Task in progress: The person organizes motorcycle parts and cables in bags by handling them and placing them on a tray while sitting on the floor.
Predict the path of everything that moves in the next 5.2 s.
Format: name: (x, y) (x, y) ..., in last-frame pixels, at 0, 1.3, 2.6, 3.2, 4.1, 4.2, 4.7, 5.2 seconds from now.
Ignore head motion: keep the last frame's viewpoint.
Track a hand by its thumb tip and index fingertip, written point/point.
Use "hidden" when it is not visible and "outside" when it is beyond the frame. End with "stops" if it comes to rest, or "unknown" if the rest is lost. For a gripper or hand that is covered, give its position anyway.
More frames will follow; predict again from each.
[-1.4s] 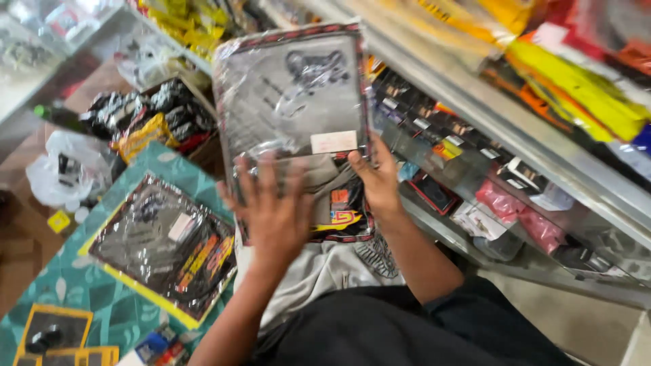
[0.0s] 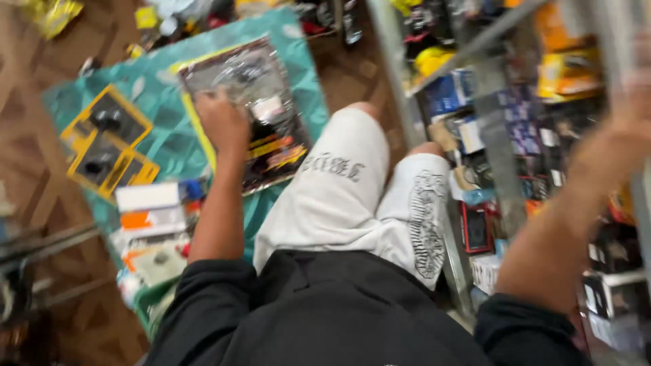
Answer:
grey motorcycle cable packet with red border: (249, 114) (241, 113) (362, 166) (361, 169) (364, 172) (366, 173) (370, 167) (366, 182)
grey-brown wiping cloth: hidden (201, 137) (350, 203) (345, 197) (348, 116) (333, 133) (349, 212) (425, 159)
left hand: (242, 101)/(227, 91) (213, 136)/(198, 135) (344, 210)/(364, 182) (352, 219)/(365, 200) (350, 124)/(347, 103) (332, 147)/(330, 121) (341, 211)/(360, 197) (423, 153)/(419, 149)
right hand: (593, 84)/(581, 76) (289, 120)/(298, 97) (394, 189)/(394, 163) (390, 191)/(393, 163) (394, 189)/(399, 158) (394, 189)/(399, 157) (403, 178)/(403, 154) (400, 185)/(405, 155)

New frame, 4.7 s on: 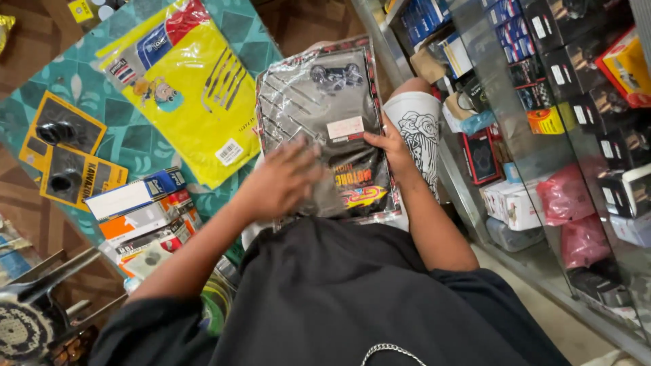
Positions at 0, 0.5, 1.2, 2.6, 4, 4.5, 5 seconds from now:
grey motorcycle cable packet with red border: (325, 134) (327, 149) (327, 148) (321, 141) (330, 144) (372, 151) (338, 152)
grey-brown wiping cloth: (317, 188) (387, 104) (395, 205) (353, 209) (297, 61) (290, 114) (250, 115)
left hand: (309, 190)/(325, 168) (382, 99)/(378, 94) (384, 204)/(402, 190) (334, 240)/(363, 202) (290, 69)/(298, 70) (308, 124)/(324, 123) (281, 130)/(270, 108)
right hand: (366, 134)/(362, 106) (366, 143)/(364, 106) (420, 116)/(370, 114) (380, 126)/(370, 111) (376, 137)/(379, 111) (360, 146)/(362, 130) (395, 128)/(365, 120)

